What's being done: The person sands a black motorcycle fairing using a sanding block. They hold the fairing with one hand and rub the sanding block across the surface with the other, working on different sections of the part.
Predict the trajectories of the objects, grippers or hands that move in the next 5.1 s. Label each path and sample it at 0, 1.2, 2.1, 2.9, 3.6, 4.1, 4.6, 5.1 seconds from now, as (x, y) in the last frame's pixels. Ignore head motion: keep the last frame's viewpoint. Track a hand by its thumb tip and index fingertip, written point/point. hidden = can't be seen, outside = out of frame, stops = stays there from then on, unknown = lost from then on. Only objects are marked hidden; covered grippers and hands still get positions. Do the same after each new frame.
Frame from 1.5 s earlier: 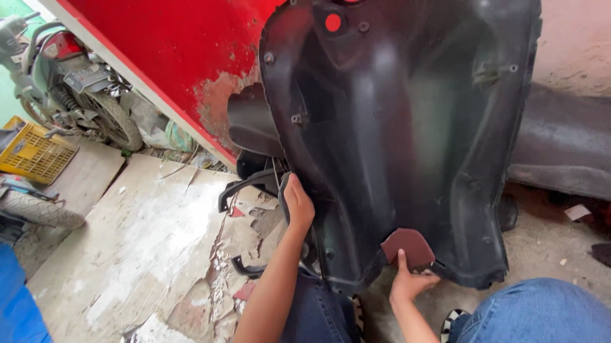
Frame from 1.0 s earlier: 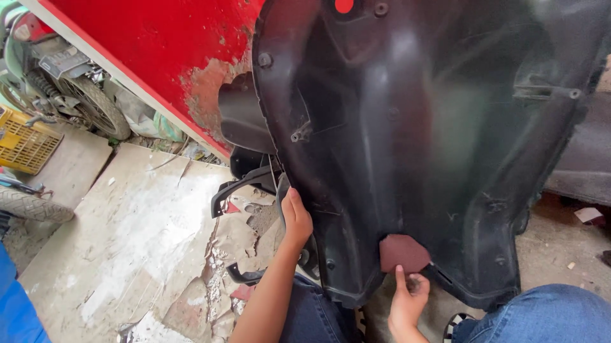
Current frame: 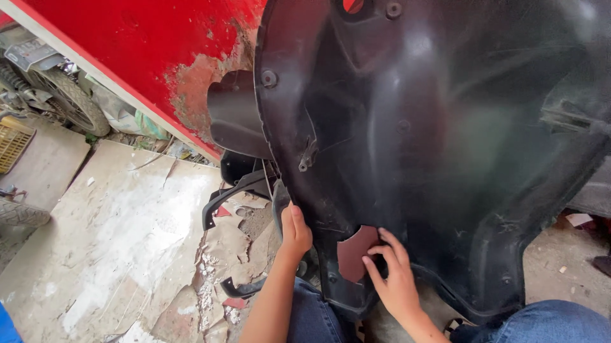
black motorcycle fairing: (442, 144) (442, 145) (442, 145) (446, 155) (440, 155) (445, 156) stops
reddish-brown sanding pad: (357, 253) (340, 225) (324, 196) (335, 214) (331, 175) (343, 162) (348, 171) (356, 173)
left hand: (295, 206)/(308, 186) (282, 223)/(310, 184) (312, 211)/(310, 184) (300, 216)/(312, 189) stops
right hand: (368, 260)/(373, 249) (337, 241)/(347, 218) (323, 211)/(348, 181) (333, 231)/(351, 206) (330, 189)/(343, 161) (344, 167)/(356, 142) (346, 184)/(356, 158) (346, 194)/(353, 167)

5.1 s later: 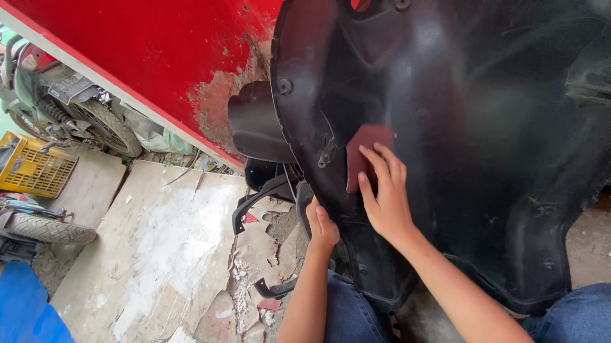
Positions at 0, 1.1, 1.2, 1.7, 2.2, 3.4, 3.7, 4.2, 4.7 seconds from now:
reddish-brown sanding pad: (368, 155) (314, 93) (319, 80) (349, 57) (338, 41) (340, 84) (333, 84) (324, 98) (355, 103)
right hand: (360, 176)/(364, 151) (322, 121)/(324, 84) (322, 111)/(320, 78) (351, 76)/(350, 49) (354, 51)/(350, 27) (335, 111)/(344, 78) (332, 113)/(341, 75) (326, 126)/(336, 90) (351, 125)/(360, 94)

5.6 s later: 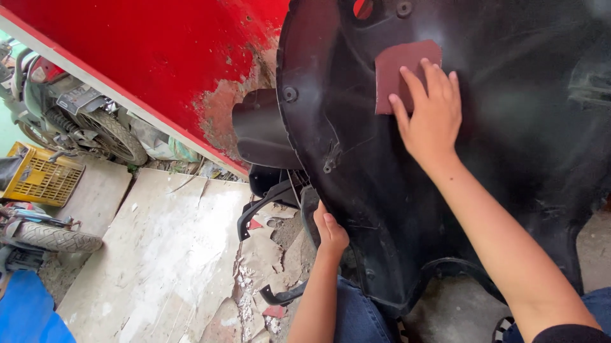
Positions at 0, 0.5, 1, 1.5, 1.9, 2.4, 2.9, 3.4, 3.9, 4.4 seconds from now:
reddish-brown sanding pad: (407, 76) (360, 75) (355, 68) (341, 60) (328, 66) (338, 78) (373, 70) (387, 59) (399, 62) (406, 63)
left hand: (326, 215)/(332, 185) (325, 213)/(331, 184) (327, 213)/(332, 184) (327, 212)/(333, 184) (329, 212)/(333, 185) (330, 211)/(335, 184) (332, 211)/(336, 182) (333, 211)/(336, 182) (332, 210)/(338, 181) (388, 212)/(392, 199)
right hand: (391, 100)/(402, 69) (350, 97)/(363, 64) (346, 87)/(358, 58) (342, 87)/(345, 56) (337, 80)/(338, 51) (342, 100)/(345, 70) (372, 86)/(375, 61) (376, 81)/(380, 55) (394, 79)/(402, 51) (406, 84)/(409, 54)

